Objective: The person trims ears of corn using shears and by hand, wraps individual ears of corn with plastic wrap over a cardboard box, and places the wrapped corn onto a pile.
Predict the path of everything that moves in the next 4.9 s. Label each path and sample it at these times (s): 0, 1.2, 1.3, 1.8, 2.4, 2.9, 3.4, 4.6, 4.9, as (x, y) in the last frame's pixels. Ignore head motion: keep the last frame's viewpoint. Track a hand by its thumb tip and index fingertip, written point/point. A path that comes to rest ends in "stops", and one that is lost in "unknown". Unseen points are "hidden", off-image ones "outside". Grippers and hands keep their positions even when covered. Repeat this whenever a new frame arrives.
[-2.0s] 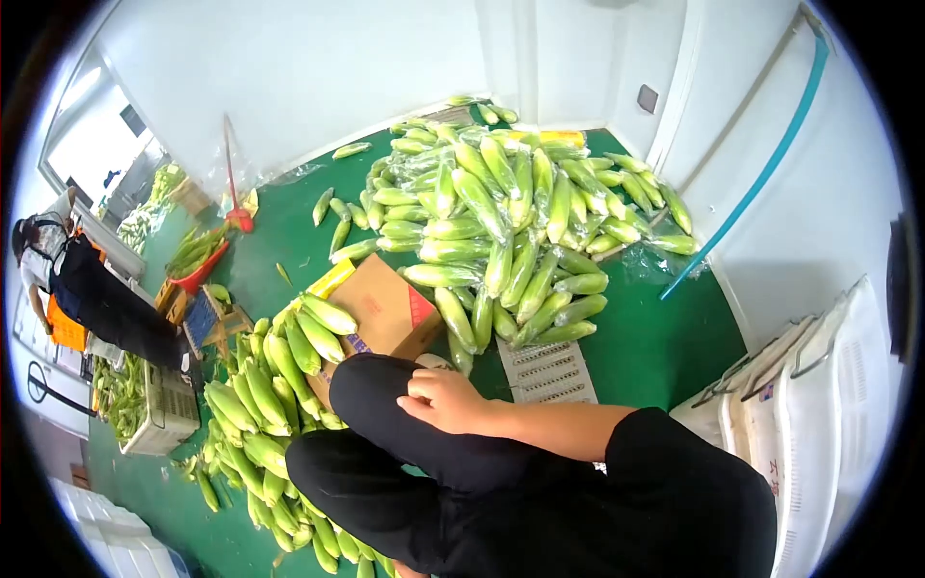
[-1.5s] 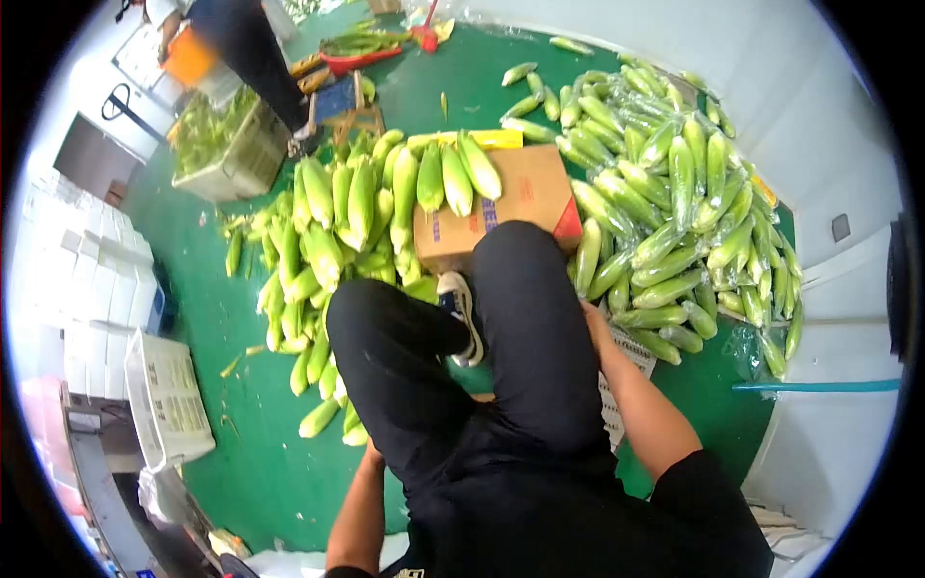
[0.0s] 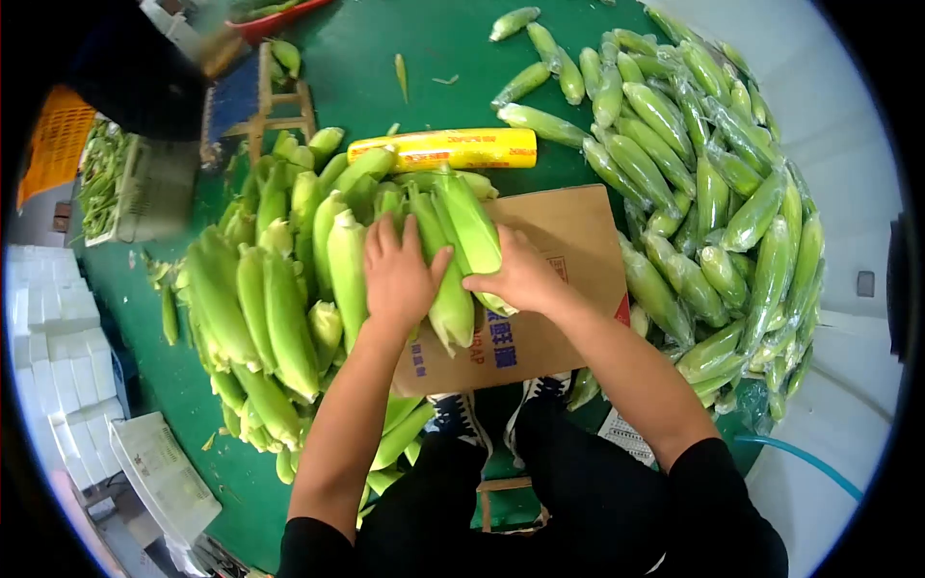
ear of corn: (474, 238) (493, 272) (502, 269) (352, 328) (352, 328) (348, 399) (371, 356) hidden hidden
ear of corn: (444, 275) (444, 275) (444, 275) (460, 262) (399, 298) (356, 308) hidden hidden hidden
ear of corn: (390, 224) (411, 248) (411, 248) (411, 248) (363, 311) (323, 335) hidden hidden hidden
ear of corn: hidden hidden hidden (450, 184) (450, 184) (450, 184) (450, 184) (457, 166) (364, 341)
ear of corn: hidden hidden hidden hidden (416, 206) (416, 206) (416, 206) (402, 198) (328, 425)
strip of corn husk: hidden (430, 269) (415, 292) hidden hidden hidden hidden hidden hidden
left hand: (440, 255)/(407, 220) (438, 305)/(437, 284) (417, 340)/(414, 324) (395, 378)/(390, 372) (335, 344)/(338, 301) (354, 440)/(335, 414) (363, 296)/(357, 280) (383, 248)/(367, 206) (319, 458)/(295, 431)
right hand: (469, 279)/(496, 230) (505, 307)/(497, 259) (511, 307)/(503, 261) (458, 293)/(483, 243) (400, 351)/(403, 288) (369, 441)/(361, 389) (453, 296)/(448, 286) (486, 184)/(495, 170) (411, 363)/(374, 332)

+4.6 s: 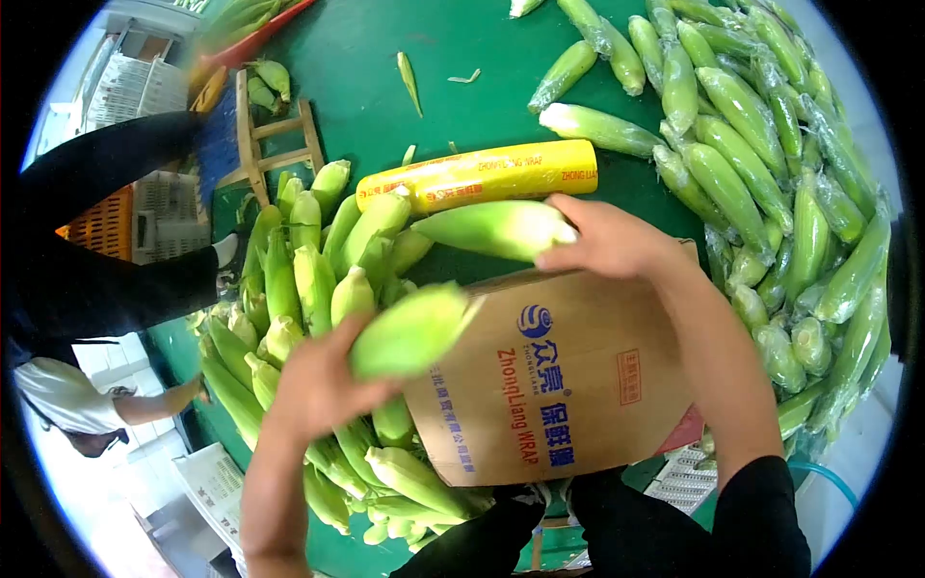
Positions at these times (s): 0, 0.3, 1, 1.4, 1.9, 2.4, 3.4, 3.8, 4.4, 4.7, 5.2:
ear of corn: (491, 228) (399, 468) (417, 482) stops
ear of corn: (412, 332) (375, 520) (409, 528) (409, 528) (409, 528) hidden hidden hidden hidden hidden hidden
ear of corn: (376, 224) (376, 224) (375, 220) (280, 279) (274, 529) hidden hidden hidden hidden hidden hidden
ear of corn: hidden hidden hidden hidden (335, 251) (335, 251) (347, 217) (375, 308) hidden hidden hidden
ear of corn: hidden hidden hidden hidden hidden hidden hidden (360, 357) (360, 341) (357, 497) hidden
left hand: (400, 389)/(373, 322) (370, 545)/(344, 517) (390, 225)/(407, 196) (302, 288)/(277, 259) (249, 497)/(226, 476) (394, 256)/(350, 232) (393, 245)/(404, 183) (345, 335)/(354, 277) (359, 401)/(379, 360) (351, 561)/(360, 547) (417, 265)/(395, 228)
right hand: (535, 269)/(546, 232) (451, 492)/(407, 468) (548, 373)/(540, 362) (561, 360)/(553, 345) (561, 358)/(555, 348) (566, 359)/(561, 349) (562, 359)/(560, 350) stops

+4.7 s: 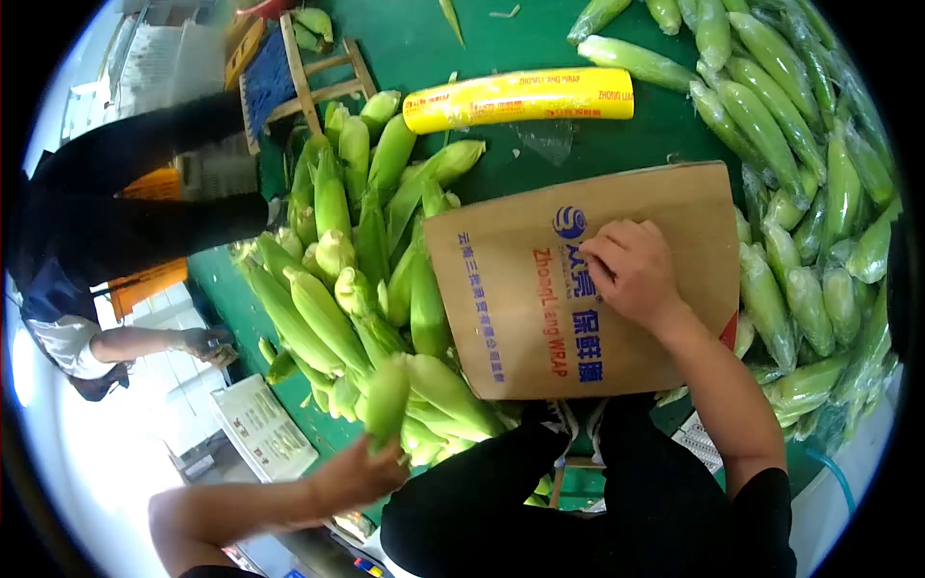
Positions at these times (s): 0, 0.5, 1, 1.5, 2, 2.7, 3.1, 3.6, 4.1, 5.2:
yellow roll of plastic wrap: (517, 97) (517, 97) (517, 97) (517, 97) (517, 97) (524, 107) (525, 142) (577, 151) stops
ear of corn: (451, 393) (451, 393) (451, 393) (451, 393) (451, 393) (451, 393) (451, 393) (451, 393) (451, 393) (616, 332)
ear of corn: (441, 168) (458, 155) (372, 384) hidden hidden hidden hidden hidden hidden hidden
left hand: (370, 469)/(382, 455) (461, 180)/(440, 147) (375, 426)/(364, 369) (432, 199)/(420, 203) (461, 140)/(453, 148) (375, 113)/(380, 121) (320, 172)/(335, 181) (479, 412)/(482, 420) (521, 420)/(493, 418) (586, 355)/(603, 314)
right hand: (594, 260)/(591, 252) (599, 262)/(595, 255) (594, 264)/(590, 256) (600, 268)/(597, 258) (629, 138)/(635, 136) (610, 143)/(621, 125) (561, 147)/(561, 118) (679, 337)/(671, 326) (669, 369)/(664, 365) (691, 321)/(693, 319)

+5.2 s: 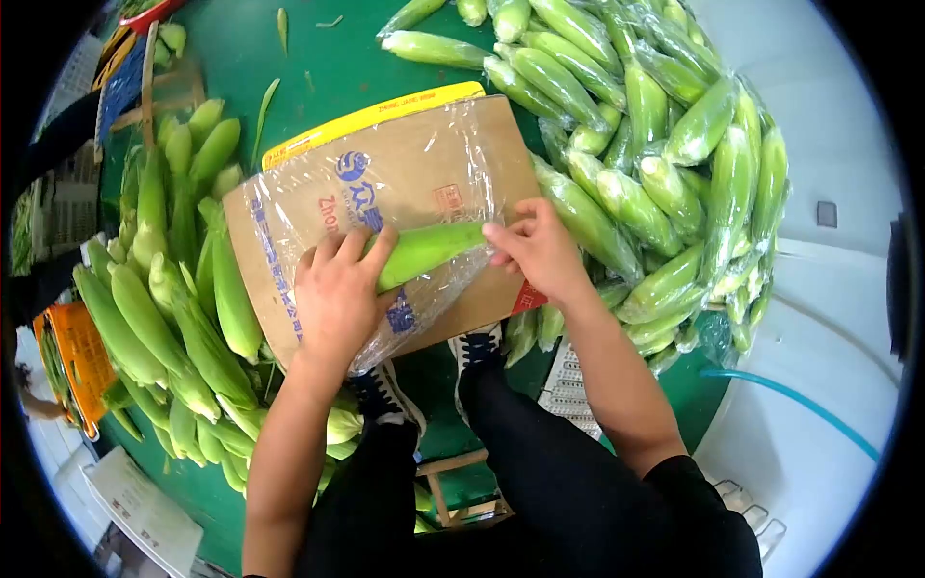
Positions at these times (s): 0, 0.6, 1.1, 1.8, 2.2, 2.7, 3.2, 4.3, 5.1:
ear of corn: (412, 256) (368, 268) (367, 271) (388, 287) (395, 344) (380, 209) (433, 317) (459, 452) (305, 366)
left hand: (388, 289)/(390, 230) (365, 336)/(363, 323) (330, 348)/(331, 325) (382, 233)/(368, 223) (427, 381)/(380, 303) (400, 231)/(382, 163) (395, 373)/(405, 319) (416, 451)/(481, 451) (226, 393)/(223, 291)
right hand: (492, 227)/(498, 232) (410, 267)/(406, 230) (423, 276)/(428, 229) (417, 336)/(418, 270) (408, 368)/(402, 310) (435, 168)/(453, 127) (381, 246)/(356, 216) (386, 383)/(348, 372) (401, 407)/(369, 349)

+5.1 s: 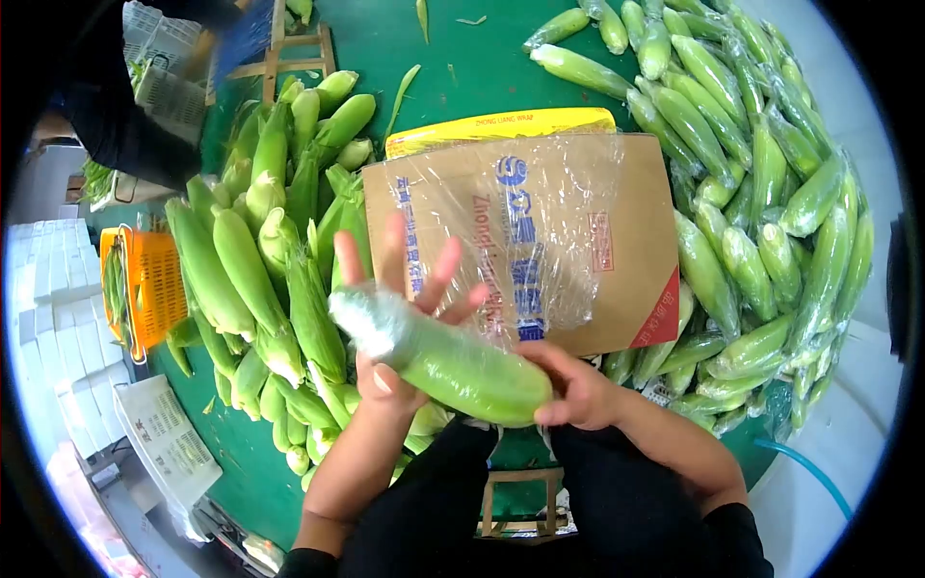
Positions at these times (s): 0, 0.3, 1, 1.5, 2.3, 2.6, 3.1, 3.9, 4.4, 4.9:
ear of corn: (451, 361) (482, 364) (766, 160) hidden hidden hidden hidden hidden hidden hidden
ear of corn: (303, 296) (300, 288) (293, 271) (356, 241) (494, 264) (505, 231) (513, 309) (532, 291) (576, 279) (540, 495)
left hand: (372, 376)/(382, 267) (397, 296)/(417, 273) (331, 318)/(286, 285) (359, 314)/(311, 248) (448, 301)/(441, 238) (427, 333)/(428, 306) (490, 294)/(490, 282) (525, 254)/(490, 188) (514, 301)/(522, 254) (483, 501)/(539, 471)
right hand: (529, 418)/(498, 354) (513, 429)/(496, 324) (782, 201)/(777, 177) (595, 286)/(626, 272) (524, 288)/(520, 220) (532, 270)/(541, 201) (536, 332)/(519, 269) (550, 278)/(571, 199) (527, 205)/(495, 177) (500, 258)/(475, 219)

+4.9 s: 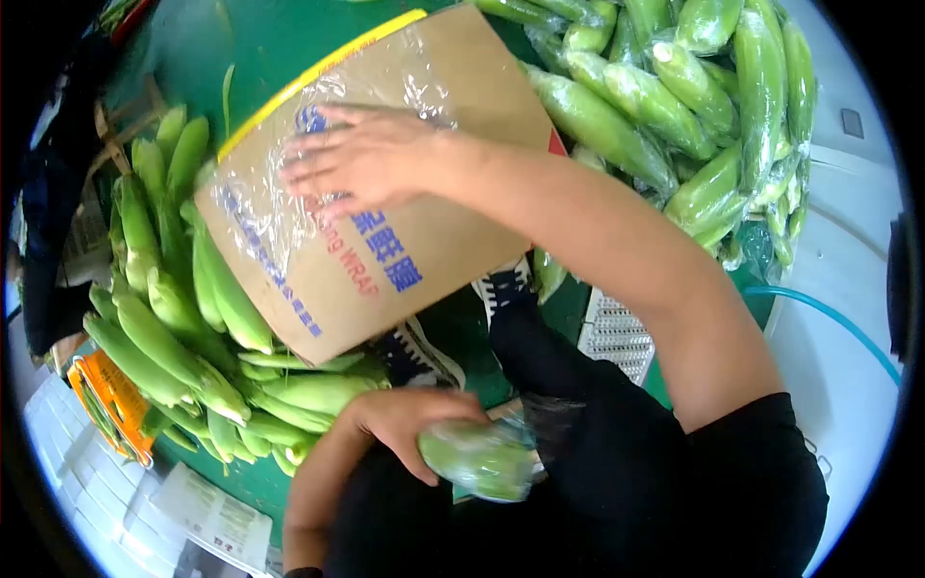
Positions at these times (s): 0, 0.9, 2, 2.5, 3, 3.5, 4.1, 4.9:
ear of corn: (477, 458) (401, 326) (505, 15) hidden hidden hidden hidden hidden
ear of corn: (236, 296) (236, 296) (236, 296) (225, 278) (327, 144) (291, 173) (338, 217) (364, 288)
left hand: (430, 475)/(479, 424) (441, 424)/(314, 276) (238, 352)/(218, 339) (261, 319)/(223, 314) (296, 212)/(260, 151) (289, 254)/(237, 222) (287, 224)/(271, 214) (376, 273)/(305, 229)
right hand: (328, 216)/(289, 191) (457, 419)/(375, 336) (545, 40)/(540, 19) (481, 155)/(482, 137) (450, 123)/(457, 134) (354, 175)/(298, 130) (392, 222)/(321, 181) (402, 309)/(365, 233)

